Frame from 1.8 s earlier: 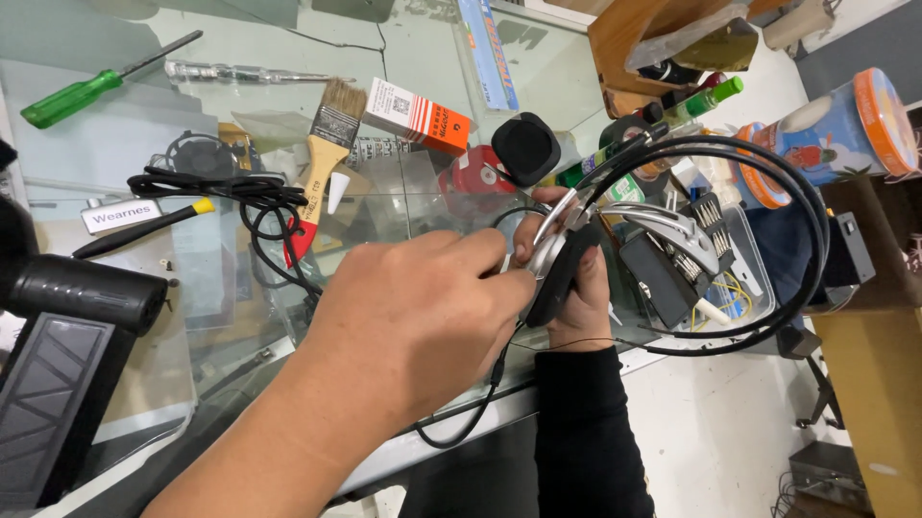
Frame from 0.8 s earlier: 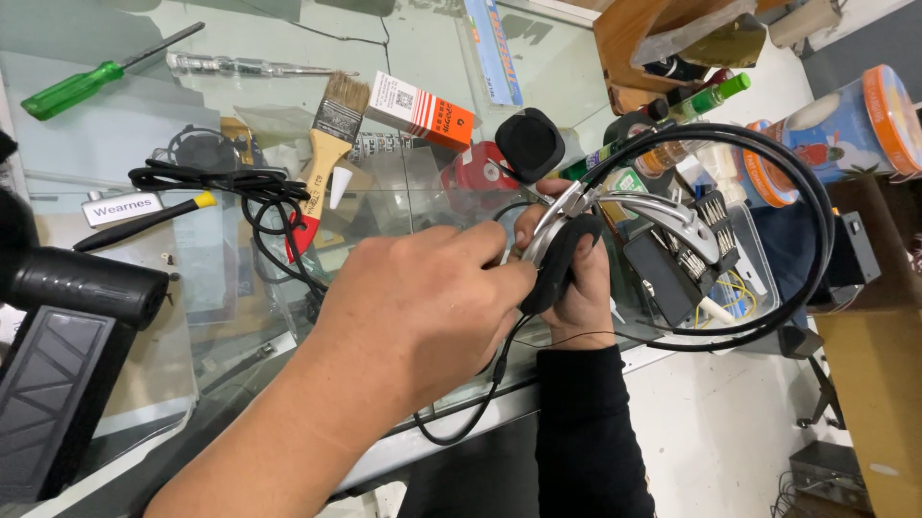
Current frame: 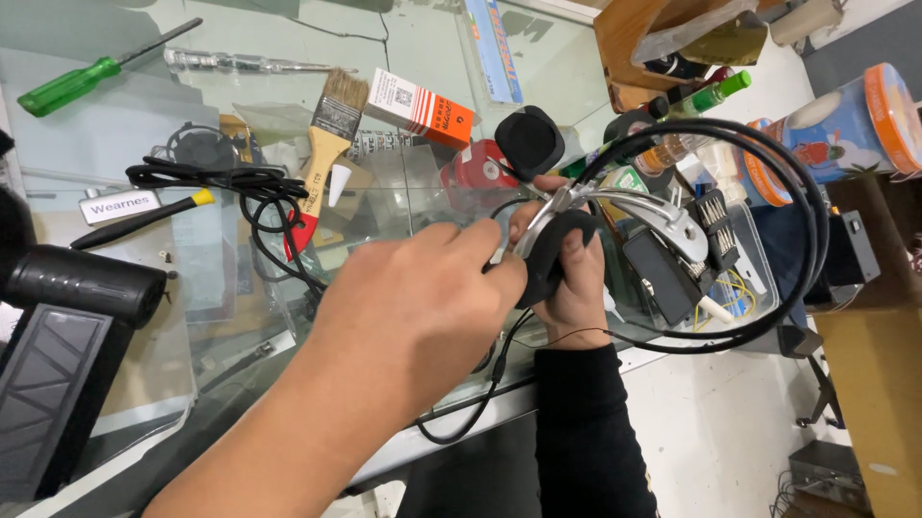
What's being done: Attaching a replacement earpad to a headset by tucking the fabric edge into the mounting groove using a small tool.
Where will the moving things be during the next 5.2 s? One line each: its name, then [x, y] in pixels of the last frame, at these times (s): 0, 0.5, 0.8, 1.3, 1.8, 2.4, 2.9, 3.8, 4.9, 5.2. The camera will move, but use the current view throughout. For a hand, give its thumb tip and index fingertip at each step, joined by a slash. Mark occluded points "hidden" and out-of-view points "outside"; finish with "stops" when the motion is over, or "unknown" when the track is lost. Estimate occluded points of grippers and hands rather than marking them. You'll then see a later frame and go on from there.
silver and black headset with black earpad: [552, 249] [607, 261] [597, 268] [606, 272] [590, 264] [587, 249] [592, 249] [591, 250] [565, 240] [561, 225]
small black screwdriver with pink cap: hidden [552, 308] [528, 325] [541, 344] [554, 371] [544, 371] [553, 343] [546, 340] [536, 321] [480, 292]
left hand: [470, 290]/[477, 293] [606, 368]/[618, 262] [582, 316]/[588, 309] [593, 332]/[601, 332] [564, 328]/[593, 329] [587, 344]/[593, 325] [593, 331]/[600, 327] [593, 329]/[596, 321] [571, 307]/[553, 315] [525, 273]/[536, 284]
right hand: [575, 233]/[539, 186] [639, 231]/[559, 177] [652, 279]/[581, 155] [655, 274]/[584, 154] [639, 251]/[583, 162] [635, 214]/[556, 164] [637, 211]/[556, 163] [637, 215]/[556, 161] [617, 225]/[542, 170] [604, 195]/[542, 173]

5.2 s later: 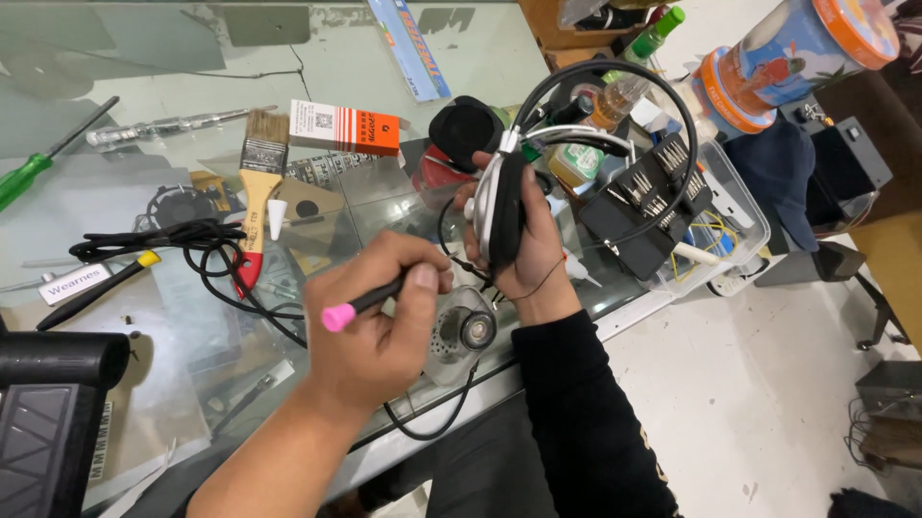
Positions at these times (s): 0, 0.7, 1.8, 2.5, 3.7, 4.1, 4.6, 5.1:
silver and black headset with black earpad: [500, 206] [492, 195] [416, 215] [403, 209] [420, 218] [435, 213] [432, 222] [441, 224]
small black screwdriver with pink cap: [386, 292] [411, 282] [342, 232] [340, 232] [353, 245] [358, 261] [354, 248] [363, 246]
left hand: [423, 266]/[445, 273] [437, 272]/[457, 263] [382, 201]/[388, 200] [376, 200]/[368, 194] [387, 207]/[378, 200] [393, 201]/[380, 198] [392, 205]/[391, 204] [408, 209]/[405, 196]
right hand: [531, 168]/[472, 159] [519, 172]/[470, 173] [503, 186]/[470, 168] [423, 248]/[447, 248] [490, 248]/[507, 217] [493, 235]/[528, 210] [493, 244]/[490, 223] [503, 235]/[496, 235]

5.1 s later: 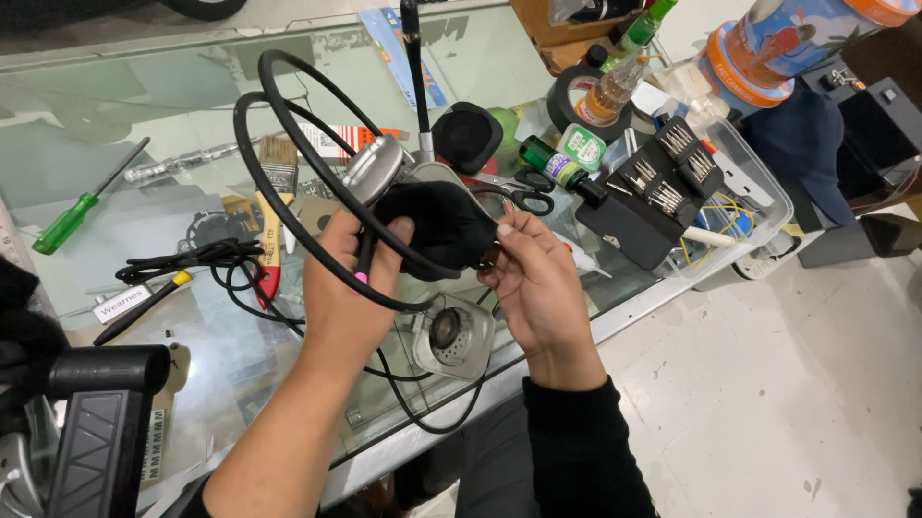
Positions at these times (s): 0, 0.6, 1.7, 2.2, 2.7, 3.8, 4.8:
silver and black headset with black earpad: [439, 226] [441, 227] [413, 227] [401, 229] [438, 191] [437, 212] [461, 197]
small black screwdriver with pink cap: [366, 252] [363, 252] [347, 246] [344, 240] [334, 233] [357, 230] [398, 252]
left hand: [403, 214]/[402, 202] [404, 215]/[398, 207] [381, 209]/[374, 192] [386, 208]/[376, 195] [358, 198]/[362, 176] [401, 217]/[392, 197] [428, 251]/[428, 237]
right hand: [503, 232]/[496, 232] [502, 230]/[496, 235] [463, 238]/[465, 246] [441, 242]/[429, 212] [466, 217]/[468, 185] [476, 197]/[467, 140] [473, 168]/[478, 162]

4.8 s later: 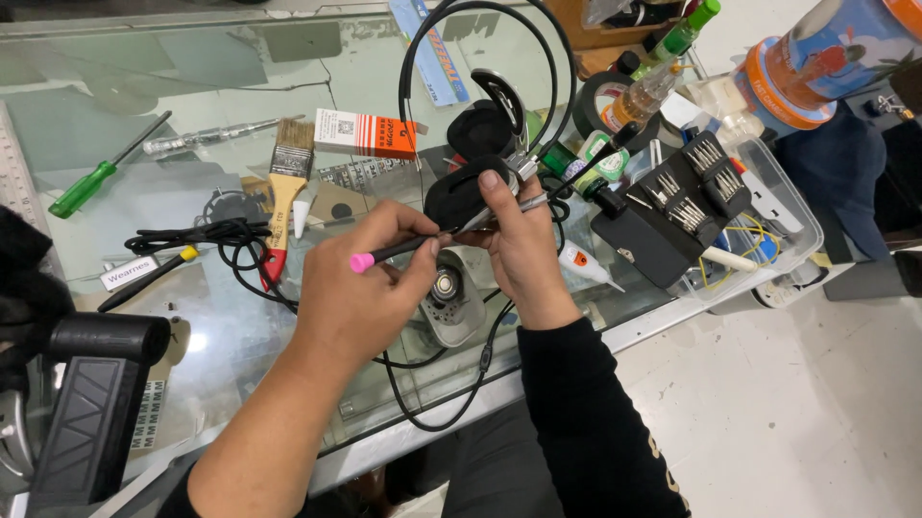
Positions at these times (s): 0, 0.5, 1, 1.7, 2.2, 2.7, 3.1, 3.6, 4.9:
silver and black headset with black earpad: [471, 197] [478, 194] [485, 201] [501, 193] [502, 193] [522, 201] [522, 210] [516, 214] [488, 217]
small black screwdriver with pink cap: [401, 248] [433, 271] [414, 250] [397, 252] [414, 270] [399, 324] [411, 269] [416, 275] [424, 290]
left hand: [431, 249]/[433, 234] [454, 251]/[457, 246] [442, 233]/[458, 226] [433, 233]/[449, 227] [453, 244]/[469, 232] [452, 302]/[479, 294] [440, 243]/[457, 237] [443, 239]/[454, 241] [412, 245]/[427, 265]
right hand: [486, 168]/[492, 162] [491, 170]/[503, 165] [514, 168]/[500, 180] [553, 169]/[501, 180] [557, 169]/[496, 176] [586, 172]/[495, 165] [585, 173]/[488, 166] [591, 179]/[485, 167] [553, 175]/[479, 184]

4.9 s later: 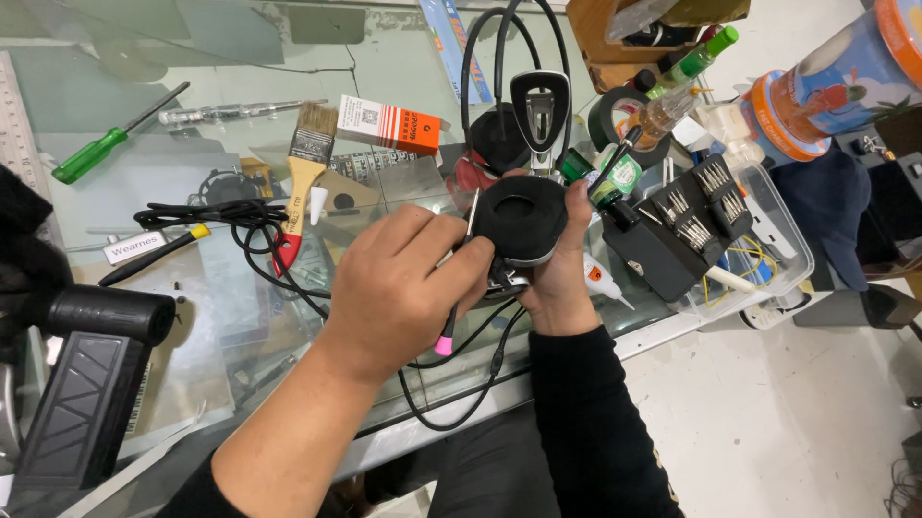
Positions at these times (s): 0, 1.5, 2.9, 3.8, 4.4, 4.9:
silver and black headset with black earpad: [520, 220] [490, 189] [462, 205] [455, 225] [453, 220] [461, 215]
small black screwdriver with pink cap: [457, 288] [427, 250] [414, 253] [413, 258] [435, 276] [440, 290]
left hand: [447, 242]/[462, 263] [455, 223]/[463, 211] [451, 222]/[453, 210] [430, 230]/[442, 221] [444, 234]/[442, 237] [455, 238]/[453, 242]
right hand: [585, 184]/[507, 187] [472, 233]/[530, 164] [449, 246]/[492, 176] [430, 251]/[473, 167] [445, 235]/[476, 165] [446, 250]/[487, 176]

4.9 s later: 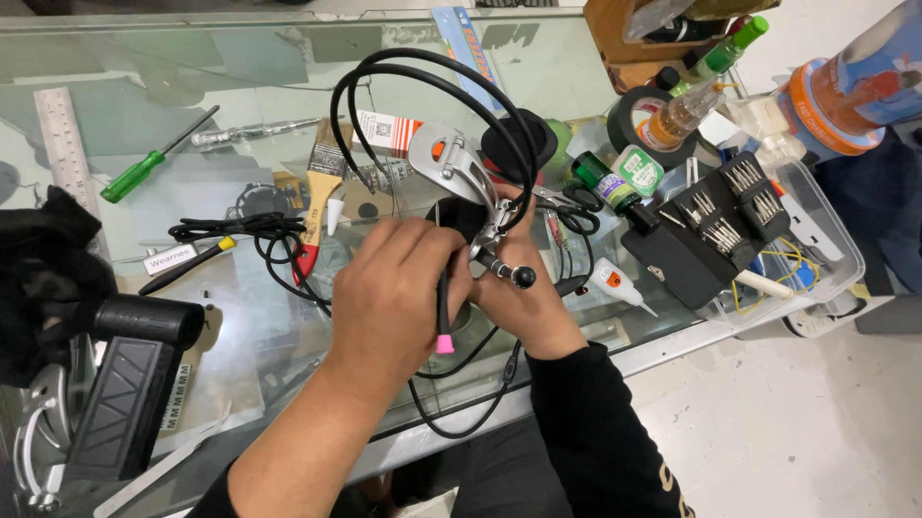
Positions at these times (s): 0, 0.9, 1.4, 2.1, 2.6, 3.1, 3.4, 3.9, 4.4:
silver and black headset with black earpad: [465, 224] [470, 222] [466, 234] [474, 245] [487, 245] [475, 231] [484, 230] [475, 230] [475, 234]
small black screwdriver with pink cap: [442, 299] [437, 291] [448, 271] [471, 292] [493, 281] [445, 240] [425, 292] [414, 271] [423, 275]
left hand: [457, 248]/[455, 252] [454, 240]/[463, 234] [461, 251]/[464, 245] [448, 272]/[450, 253] [465, 249]/[464, 256] [435, 211]/[412, 220] [454, 242]/[457, 235] [449, 249]/[445, 241] [451, 245]/[450, 245]
right hand: [454, 259]/[493, 185] [426, 249]/[489, 176] [455, 251]/[484, 194] [463, 231]/[482, 199] [473, 239]/[497, 210] [450, 240]/[505, 189] [440, 241]/[503, 198] [439, 248]/[494, 197] [436, 248]/[491, 198]

